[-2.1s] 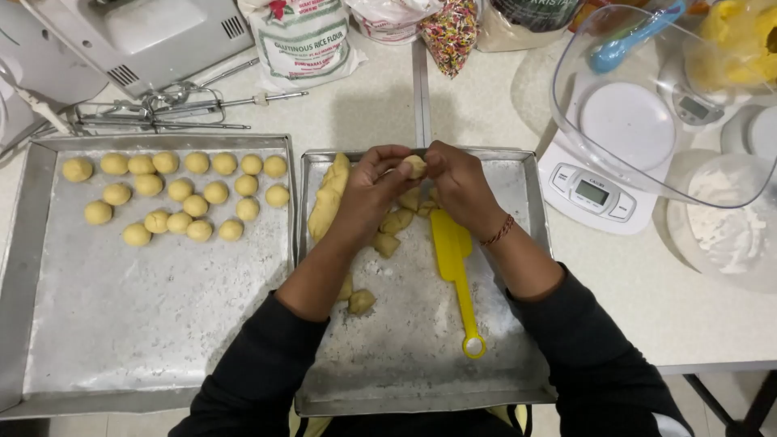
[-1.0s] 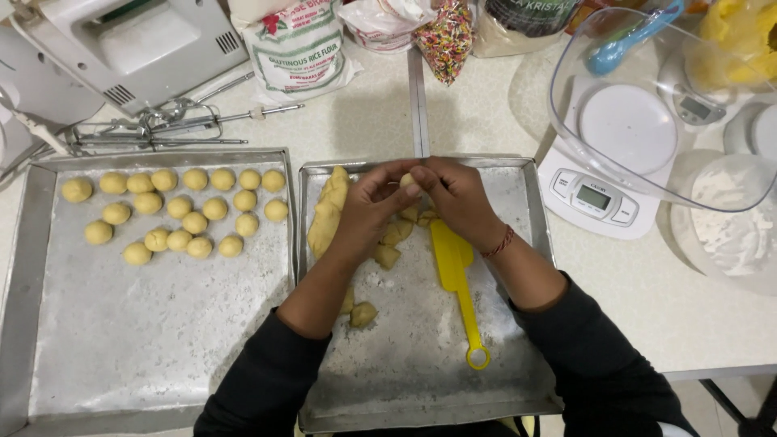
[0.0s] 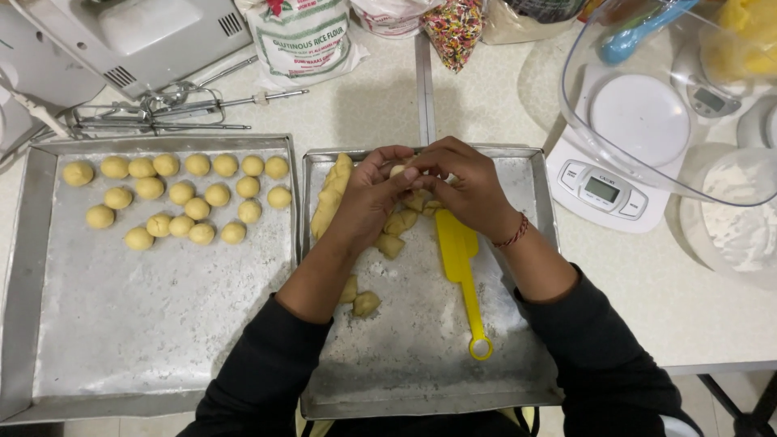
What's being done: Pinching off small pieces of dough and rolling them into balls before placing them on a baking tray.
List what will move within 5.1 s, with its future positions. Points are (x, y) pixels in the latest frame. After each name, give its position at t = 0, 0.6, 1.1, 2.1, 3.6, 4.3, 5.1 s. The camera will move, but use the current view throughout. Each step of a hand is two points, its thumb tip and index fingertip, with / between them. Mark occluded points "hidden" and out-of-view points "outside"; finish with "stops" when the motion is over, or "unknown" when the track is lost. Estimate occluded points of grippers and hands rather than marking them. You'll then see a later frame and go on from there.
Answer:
small yellow dough ball: (401, 174) (404, 168) (398, 169) (401, 153) (396, 173) (380, 180) (381, 189)
left hand: (413, 170)/(411, 151) (415, 169)/(398, 143) (413, 169)/(383, 143) (388, 150)/(406, 136) (382, 150)/(415, 165) (355, 138)/(396, 153) (324, 141)/(396, 142)
right hand: (412, 174)/(407, 165) (422, 163)/(412, 155) (418, 166)/(414, 166) (425, 158)/(421, 133) (393, 187)/(390, 150) (367, 202)/(368, 152) (369, 202)/(378, 173)

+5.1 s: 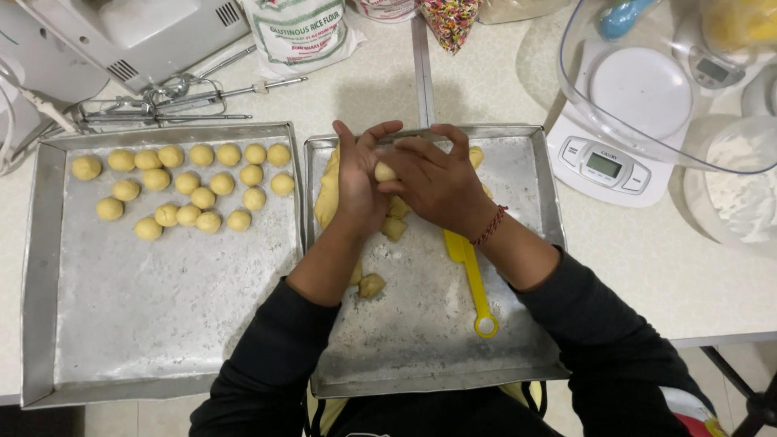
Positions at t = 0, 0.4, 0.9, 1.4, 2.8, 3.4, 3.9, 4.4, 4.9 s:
small yellow dough ball: (386, 171) (382, 174) (378, 177) hidden hidden hidden (389, 169) (410, 165) (435, 159)
left hand: (327, 124)/(399, 124) (340, 128)/(394, 135) (333, 122)/(398, 126) (343, 123)/(401, 132) (346, 129)/(401, 134) (349, 126)/(408, 139) (342, 122)/(406, 128) (337, 118)/(410, 114) (359, 122)/(408, 128)
right hand: (375, 184)/(382, 155) (379, 177)/(367, 162) (371, 184)/(374, 163) (374, 181)/(366, 164) (379, 176)/(374, 164) (374, 178)/(368, 157) (376, 179)/(388, 153) (386, 169)/(386, 151) (407, 147)/(407, 155)

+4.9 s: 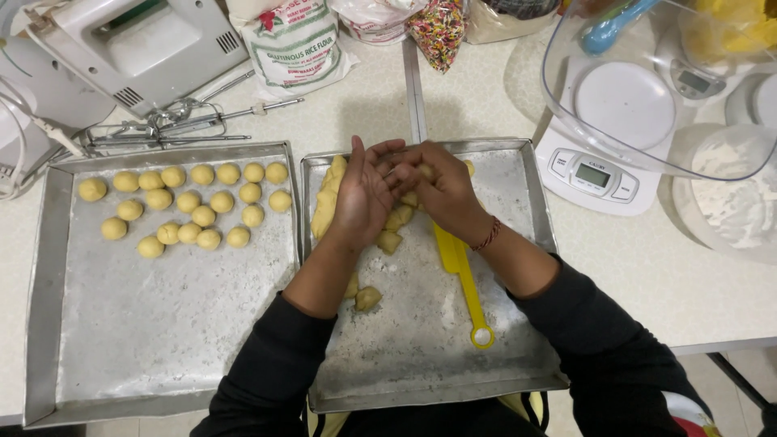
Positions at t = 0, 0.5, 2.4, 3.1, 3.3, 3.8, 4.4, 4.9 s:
left hand: (351, 139)/(400, 144) (351, 132)/(419, 133) (318, 122)/(396, 103) (368, 93)/(429, 104) (368, 94)/(430, 97) (336, 115)/(416, 90) (340, 144)/(403, 90) (363, 228)/(349, 135)
right hand: (397, 162)/(398, 169) (369, 204)/(374, 160) (342, 233)/(331, 149) (392, 154)/(390, 82) (379, 167)/(377, 95) (354, 233)/(339, 144) (358, 219)/(339, 138) (362, 222)/(348, 131)

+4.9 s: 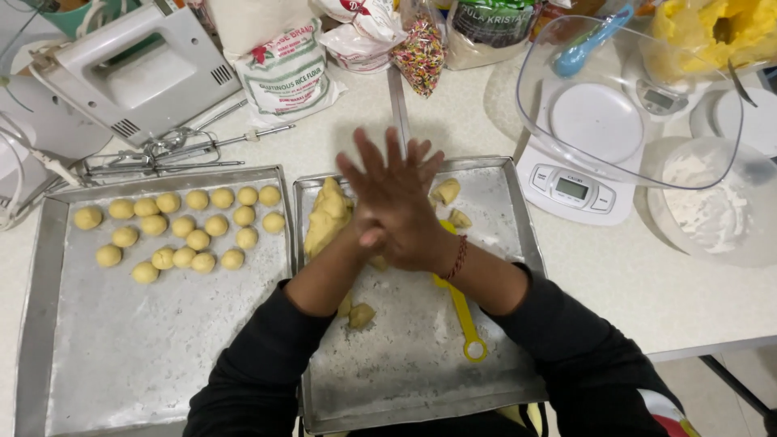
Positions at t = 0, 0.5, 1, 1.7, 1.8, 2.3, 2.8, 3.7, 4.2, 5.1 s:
left hand: (355, 244)/(340, 156) (352, 144)/(427, 138) (293, 140)/(376, 103) (292, 136)/(377, 104) (306, 133)/(392, 108) (291, 139)/(360, 108) (354, 176)/(388, 128) (317, 127)/(396, 109) (341, 176)/(389, 101) (316, 132)/(390, 112)
right hand: (354, 238)/(339, 153) (400, 190)/(388, 104) (368, 202)/(363, 130) (357, 225)/(352, 145) (378, 201)/(370, 120) (343, 234)/(335, 159) (384, 223)/(371, 128) (350, 251)/(336, 160) (341, 272)/(326, 176) (360, 222)/(352, 149)

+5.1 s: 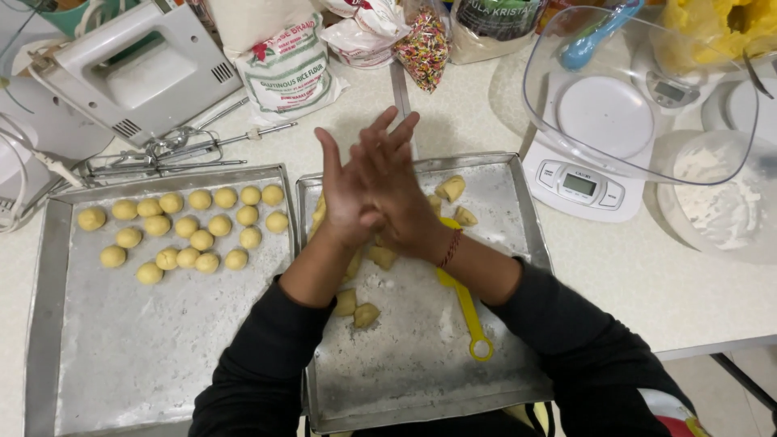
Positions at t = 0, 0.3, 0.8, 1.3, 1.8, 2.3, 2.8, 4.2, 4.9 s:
left hand: (319, 133)/(394, 111) (390, 170)/(416, 129) (322, 131)/(405, 107) (326, 137)/(389, 112) (376, 215)/(399, 126) (368, 140)/(431, 126) (320, 132)/(402, 112) (325, 137)/(403, 115) (348, 137)/(398, 115)
right hand: (365, 226)/(356, 151) (397, 204)/(393, 121) (380, 209)/(382, 127) (346, 244)/(340, 166) (366, 239)/(367, 143) (394, 194)/(390, 111) (364, 216)/(348, 143) (388, 211)/(368, 124) (406, 186)/(389, 105)

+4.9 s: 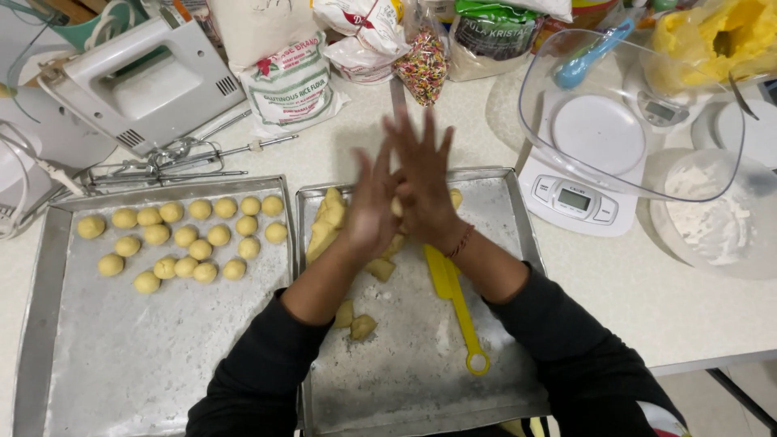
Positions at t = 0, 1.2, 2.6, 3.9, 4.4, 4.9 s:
small yellow dough ball: (397, 206) (382, 173) (391, 152) (385, 149) (380, 180) (398, 200)
left hand: (350, 150)/(398, 130) (355, 137)/(396, 155) (387, 149)/(390, 132) (375, 142)/(390, 137) (347, 135)/(395, 142) (400, 152)/(421, 149)
right hand: (405, 198)/(390, 120) (376, 184)/(374, 160) (402, 152)/(407, 150) (385, 172)/(391, 131) (382, 182)/(388, 164) (402, 183)/(387, 137)

